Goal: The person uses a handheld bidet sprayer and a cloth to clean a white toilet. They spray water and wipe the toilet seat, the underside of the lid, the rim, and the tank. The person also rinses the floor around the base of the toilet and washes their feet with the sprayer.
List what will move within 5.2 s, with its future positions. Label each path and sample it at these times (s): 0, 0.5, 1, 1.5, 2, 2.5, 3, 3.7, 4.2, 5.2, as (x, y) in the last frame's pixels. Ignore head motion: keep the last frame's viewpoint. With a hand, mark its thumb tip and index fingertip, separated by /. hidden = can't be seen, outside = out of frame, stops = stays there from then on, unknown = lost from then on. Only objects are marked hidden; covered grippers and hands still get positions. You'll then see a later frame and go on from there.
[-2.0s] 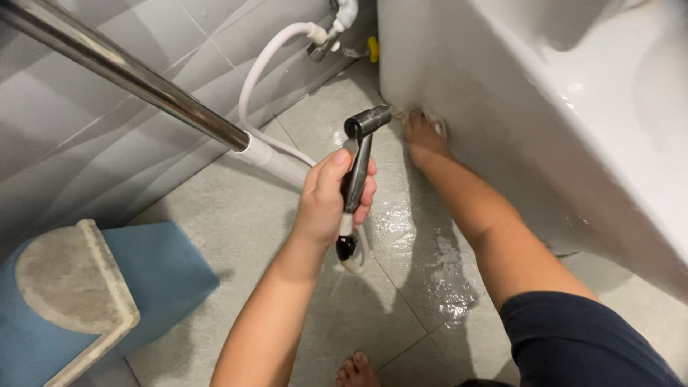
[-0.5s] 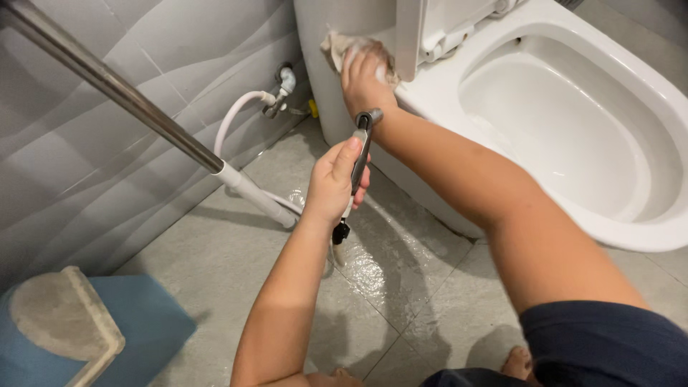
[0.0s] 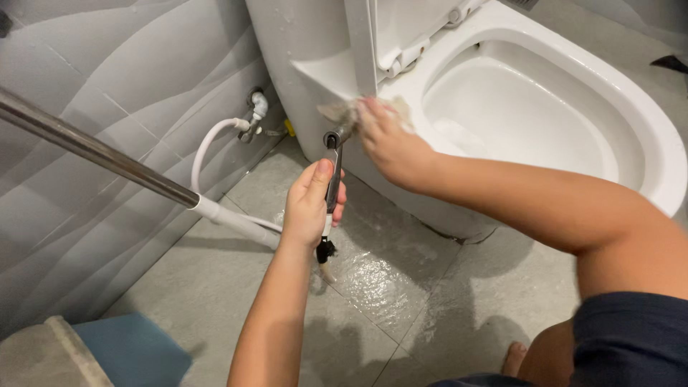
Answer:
black handheld bidet sprayer: (335, 177) (348, 182) (399, 132) (445, 91) (444, 89) (448, 89) (459, 136) (466, 207) (454, 224) (422, 267)
off-white cleaning cloth: (365, 112) (405, 98) (428, 69) (442, 54) (498, 32) (510, 34) (624, 164) (628, 227) (528, 239) (411, 254)
left hand: (320, 161)/(340, 175) (336, 166)/(354, 182) (393, 114)/(403, 134) (445, 67)/(446, 95) (442, 65)/(445, 95) (446, 63)/(448, 92) (461, 119)/(458, 142) (474, 208)/(457, 216) (460, 227)/(447, 232) (425, 275)/(421, 282)
right hand: (379, 155)/(368, 127) (399, 104)/(428, 80) (436, 76)/(443, 52) (437, 70)/(447, 36) (489, 55)/(485, 46) (509, 31)/(516, 34) (609, 157)/(603, 145) (612, 186)/(594, 171) (539, 223)/(522, 212) (437, 253)/(421, 242)

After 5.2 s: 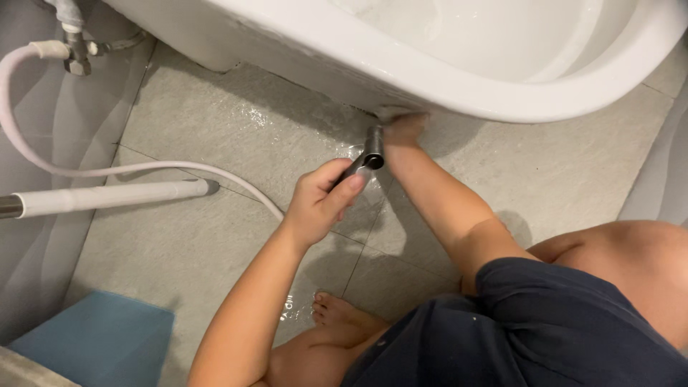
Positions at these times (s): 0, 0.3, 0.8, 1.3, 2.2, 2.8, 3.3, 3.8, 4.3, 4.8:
black handheld bidet sprayer: (360, 164) (337, 169) (414, 146) hidden hidden hidden hidden hidden hidden outside
off-white cleaning cloth: (396, 113) (420, 116) outside outside outside hidden outside outside outside outside
left hand: (359, 180)/(364, 183) (329, 184)/(341, 185) (402, 171)/(415, 163) unknown
right hand: (429, 106)/(408, 93) (460, 93)/(437, 83) outside outside outside unknown

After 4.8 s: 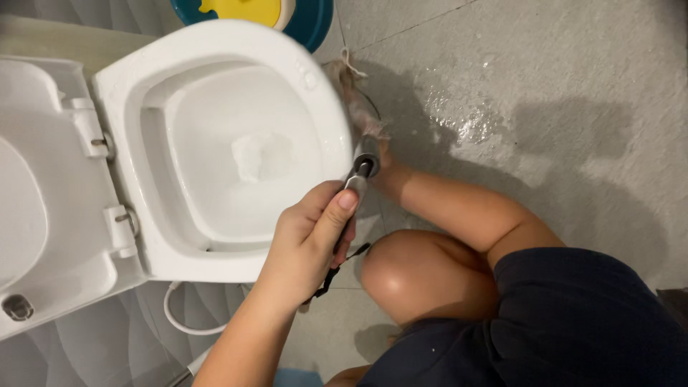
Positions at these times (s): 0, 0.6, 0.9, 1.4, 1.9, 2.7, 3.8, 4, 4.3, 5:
black handheld bidet sprayer: (356, 188) (355, 164) (335, 168) (249, 250) outside (88, 291) (107, 286) (110, 281) (126, 274) (130, 283)
off-white cleaning cloth: (356, 99) (380, 133) (346, 87) (315, 57) outside (54, 54) outside outside outside (265, 77)
left hand: (348, 191)/(363, 208) (351, 163)/(361, 183) (328, 170)/(344, 187) (233, 278)/(274, 256) outside/(22, 263) (56, 297)/(99, 278) (72, 290)/(115, 275) (74, 283)/(121, 269) (91, 275)/(140, 261) (98, 293)/(146, 271)
right hand: (341, 141)/(331, 124) (373, 129)/(382, 133) (351, 99)/(343, 97) (292, 79)/(272, 9) (187, 52)/(132, 10) (107, 98)/(74, 115) (162, 42)/(106, 25) (255, 27)/outside (172, 47)/(127, 14) (293, 139)/(258, 59)

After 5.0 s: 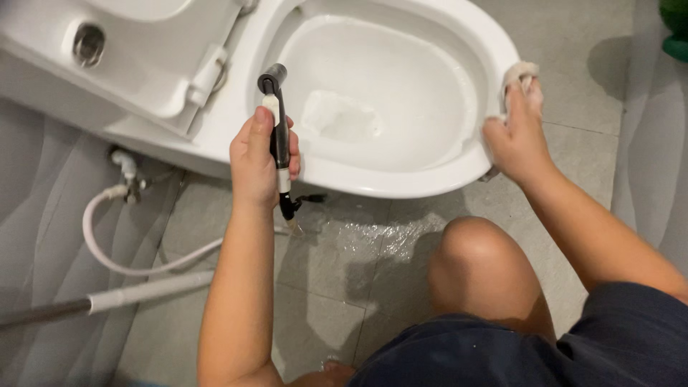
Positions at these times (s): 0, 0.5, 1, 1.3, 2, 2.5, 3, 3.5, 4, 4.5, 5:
black handheld bidet sprayer: (278, 124) (217, 208) (166, 190) hidden hidden hidden hidden hidden hidden hidden hidden
off-white cleaning cloth: (519, 84) (372, 180) (228, 123) (192, 59) hidden hidden hidden hidden hidden hidden hidden
left hand: (257, 107)/(287, 125) (188, 208)/(227, 201) (146, 206)/(189, 186) unknown
right hand: (495, 124)/(512, 73) (349, 198)/(319, 178) (280, 163)/(217, 127) (235, 156)/(179, 112) unknown

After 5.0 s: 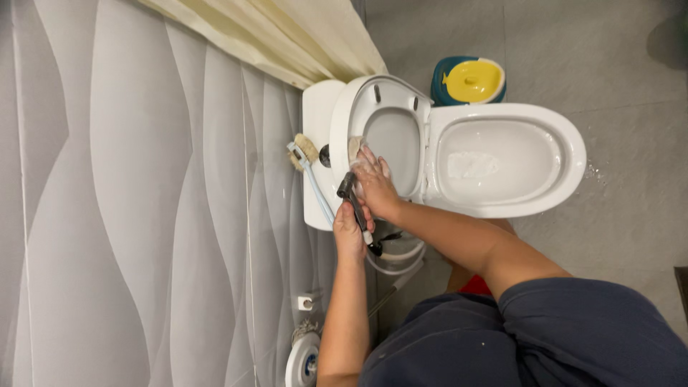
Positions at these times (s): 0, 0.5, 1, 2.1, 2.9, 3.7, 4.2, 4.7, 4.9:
black handheld bidet sprayer: (356, 207) (361, 205) (367, 197) (398, 186) (386, 179) (375, 161) (393, 141) (397, 144) (404, 140)
off-white cleaning cloth: (358, 153) (367, 116) (371, 108) (429, 175) (393, 141) (385, 81) (392, 100) (401, 97) (415, 100)
white toilet seat: (387, 143) (387, 143) (387, 143) (421, 135) (402, 146) (391, 134) stops
left hand: (344, 203)/(361, 202) (346, 199)/(366, 201) (351, 193)/(370, 191) (388, 181)/(402, 182) (376, 168)/(390, 172) (369, 151)/(380, 157) (386, 129)/(396, 138) (390, 136)/(401, 143) (396, 132)/(407, 138)
right hand: (361, 181)/(354, 161) (356, 134)/(358, 114) (359, 131)/(361, 109) (421, 141)/(411, 153) (384, 156)/(390, 127) (369, 96)/(381, 79) (397, 87)/(404, 82) (393, 91)/(402, 90) (403, 94)/(412, 93)

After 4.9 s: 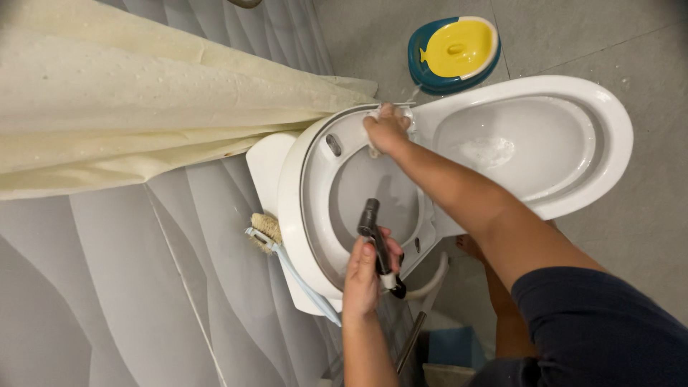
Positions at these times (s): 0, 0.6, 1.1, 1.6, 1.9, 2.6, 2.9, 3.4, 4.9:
black handheld bidet sprayer: (378, 245) (395, 221) (400, 199) (409, 208) (408, 215) (412, 242) (411, 257) (388, 286) (285, 366)
off-white cleaning cloth: (385, 123) (394, 126) (401, 140) (404, 146) (413, 167) (410, 201) (403, 207) (388, 248) (266, 303)
left hand: (362, 243)/(383, 233) (384, 215)/(402, 213) (391, 198)/(406, 198) (399, 203)/(412, 202) (397, 211)/(411, 209) (405, 246)/(416, 237) (406, 261)/(416, 255) (379, 294)/(393, 283) outside/(297, 354)
right hand: (365, 120)/(378, 113) (399, 130)/(390, 118) (405, 155)/(399, 142) (403, 171)/(400, 148) (413, 175)/(406, 151) (408, 226)/(405, 207) (400, 227)/(397, 210) (385, 260)/(386, 238) (300, 327)/(265, 314)

